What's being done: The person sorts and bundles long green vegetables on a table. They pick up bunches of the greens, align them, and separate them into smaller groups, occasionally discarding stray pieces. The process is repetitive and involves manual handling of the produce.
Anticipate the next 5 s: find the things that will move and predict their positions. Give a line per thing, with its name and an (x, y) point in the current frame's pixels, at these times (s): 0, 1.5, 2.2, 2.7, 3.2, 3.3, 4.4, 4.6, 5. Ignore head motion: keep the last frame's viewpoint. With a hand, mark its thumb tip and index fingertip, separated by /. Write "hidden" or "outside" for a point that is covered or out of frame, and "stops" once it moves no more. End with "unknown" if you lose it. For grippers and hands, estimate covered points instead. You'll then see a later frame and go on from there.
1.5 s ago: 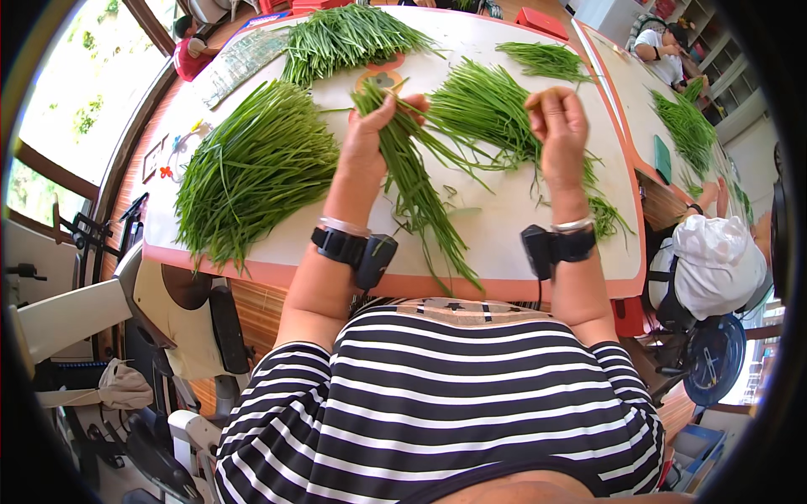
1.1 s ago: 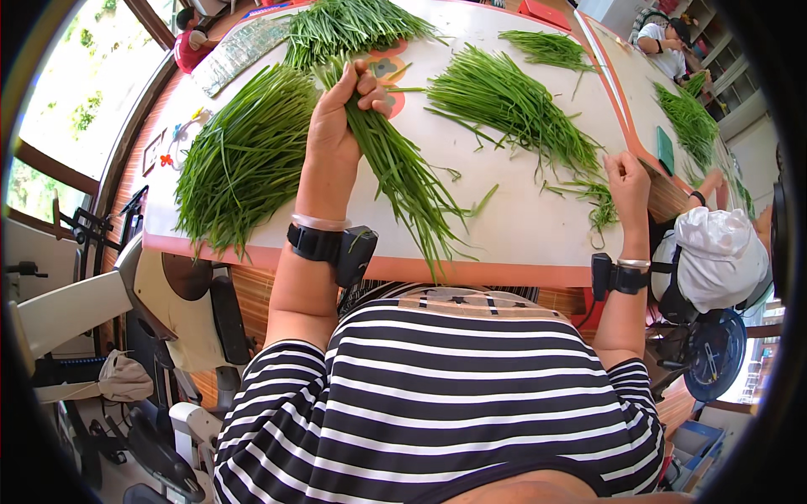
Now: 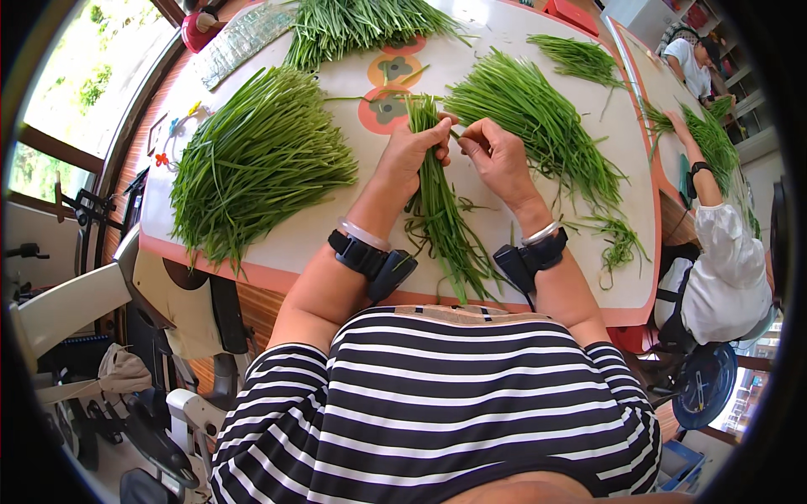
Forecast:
bunch of green chives: (434, 189) (414, 201) (413, 200) (419, 194) (423, 196) (424, 199) (422, 200) stops
loose pile of green chives: (536, 116) (536, 116) (536, 116) (536, 116) (536, 116) (536, 116) (507, 145) stops
left hand: (448, 120)/(451, 123) (425, 123)/(427, 131) (420, 124)/(419, 116) (417, 111)/(416, 101) (430, 113)/(434, 120) (430, 114)/(434, 121) (444, 123)/(440, 133) stops
right hand: (464, 141)/(468, 139) (453, 158)/(454, 155) (454, 165)/(451, 161) (492, 147)/(488, 138) (507, 131)/(504, 119) (509, 132)/(506, 118) (503, 136)/(496, 111) (512, 118)/(514, 97) (505, 128)/(519, 98)

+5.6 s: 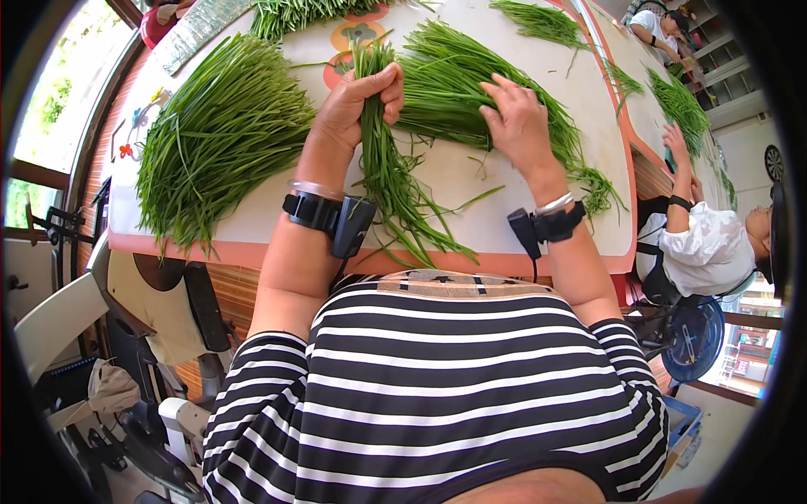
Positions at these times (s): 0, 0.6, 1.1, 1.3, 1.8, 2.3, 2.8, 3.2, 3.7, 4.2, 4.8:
bunch of green chives: (385, 161) (319, 190) (255, 258) (253, 219) (322, 188) (325, 245) (356, 185) (384, 177) (389, 170) stops
left hand: (391, 63)/(395, 73) (246, 75)/(259, 84) (144, 184)/(156, 188) (137, 167)/(144, 173) (235, 99)/(253, 115) (324, 102)/(326, 124) (320, 70)/(331, 85) (347, 77)/(356, 89) (388, 87)/(394, 88) (393, 92)/(399, 91) (373, 86)/(381, 85)
right hand: (485, 112)/(481, 89) (478, 176)/(476, 164) (394, 196)/(380, 168) (393, 210)/(379, 183) (392, 249)/(370, 235) (467, 228)/(464, 221) (476, 142)/(475, 135) (435, 106)/(438, 98) (438, 96)/(444, 95) (413, 124)/(419, 117) (436, 100)/(441, 102)

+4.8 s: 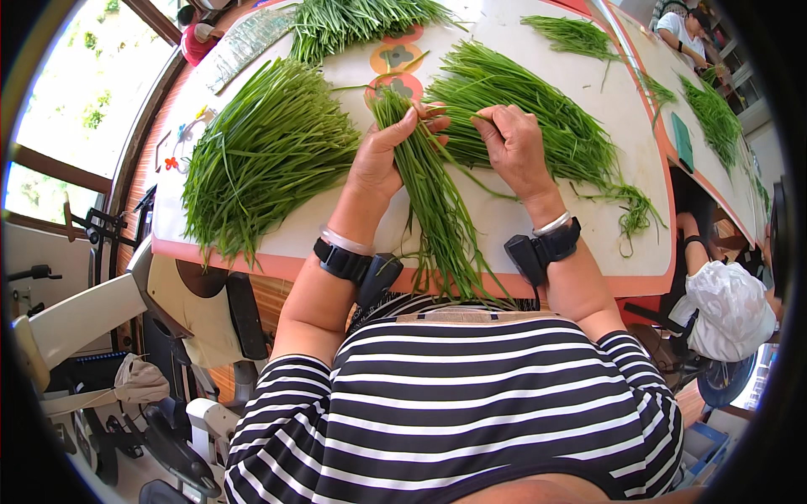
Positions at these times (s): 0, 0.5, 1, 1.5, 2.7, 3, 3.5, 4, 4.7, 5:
bunch of green chives: (430, 189) (430, 188) (432, 193) (396, 198) (372, 193) (387, 199) (408, 194) (411, 193) (392, 194) (398, 193)
left hand: (414, 109)/(421, 107) (431, 116)/(436, 111) (435, 116)/(441, 120) (377, 100)/(387, 116) (329, 98)/(340, 111) (372, 104)/(385, 120) (428, 119)/(424, 122) (418, 111)/(428, 120) (387, 108)/(399, 113) (405, 113)/(410, 114)
right hand: (475, 122)/(481, 123) (461, 133)/(466, 138) (454, 137)/(460, 138) (468, 143)/(474, 136) (480, 131)/(483, 128) (462, 149)/(469, 147) (467, 127)/(473, 126) (450, 146)/(452, 138) (452, 155)/(460, 154) (466, 132)/(474, 133)

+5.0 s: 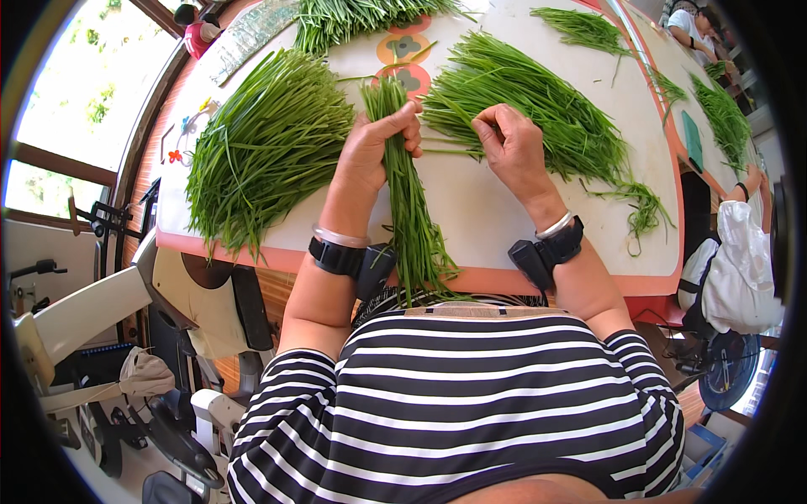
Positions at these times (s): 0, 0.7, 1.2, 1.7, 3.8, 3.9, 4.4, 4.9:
bunch of green chives: (405, 186) (407, 188) (407, 188) (410, 187) (411, 189) (404, 192) (420, 193) (406, 187)
left hand: (412, 104)/(418, 106) (403, 99)/(412, 102) (414, 109)/(416, 105) (410, 102)/(419, 105) (376, 101)/(388, 93) (372, 102)/(383, 102) (444, 126)/(445, 121) (398, 104)/(412, 102)
right hand: (475, 124)/(483, 126) (466, 137)/(473, 133) (469, 130)/(477, 129) (464, 140)/(468, 136) (495, 130)/(500, 121) (498, 134)/(499, 134) (456, 138)/(466, 131) (491, 128)/(494, 124)

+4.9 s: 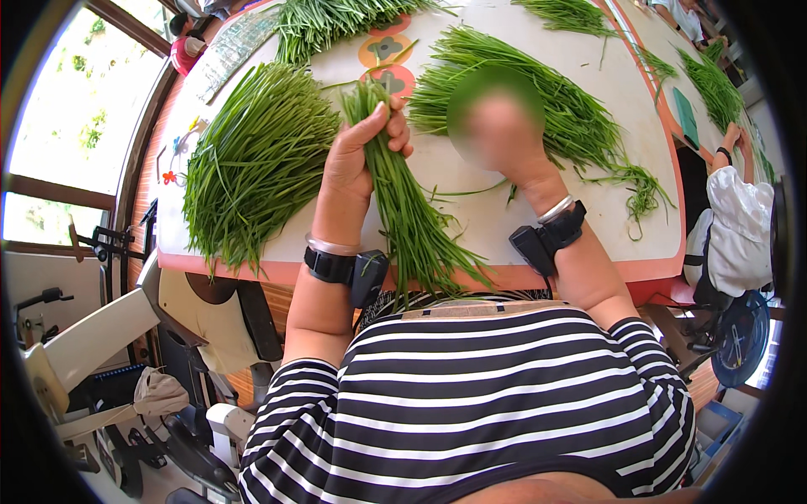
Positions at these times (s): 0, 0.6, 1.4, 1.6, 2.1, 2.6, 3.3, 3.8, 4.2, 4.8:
bunch of green chives: (396, 192) (408, 192) (413, 189) (410, 189) (411, 192) (387, 197) (411, 195) (399, 192) (404, 190) (407, 192)
left hand: (381, 108)/(394, 105) (418, 116)/(415, 111) (411, 113)/(415, 108) (405, 110)/(409, 108) (421, 121)/(422, 117) (351, 104)/(364, 112) (424, 124)/(427, 121) (396, 114)/(399, 113) (406, 115)/(408, 112) (408, 115)/(406, 116)
right hand: (479, 123)/(482, 119) (464, 122)/(469, 116) (455, 129)/(466, 126) (456, 127)/(465, 122) (440, 143)/(444, 137) (470, 124)/(472, 121) (441, 138)/(447, 133) (464, 123)/(466, 117) (453, 133)/(457, 126) (464, 122)/(468, 116)

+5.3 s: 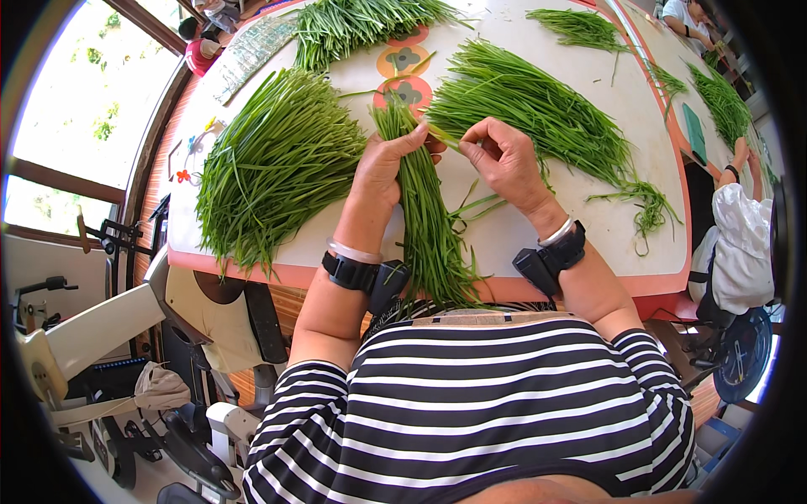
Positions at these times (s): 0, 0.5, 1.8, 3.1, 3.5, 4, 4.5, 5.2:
left hand: (425, 126)/(426, 123) (429, 126)/(430, 123) (401, 117)/(408, 109) (425, 123)/(422, 123) (415, 123)/(421, 120) (420, 120)/(422, 129) (426, 125)/(424, 134) (443, 128)/(437, 131)
right hand: (465, 143)/(470, 141) (468, 139)/(466, 135) (665, 161)/(663, 159) (462, 131)/(465, 129) (481, 121)/(483, 118) (473, 137)/(478, 133) (475, 125)/(477, 124) (465, 134)/(473, 129)

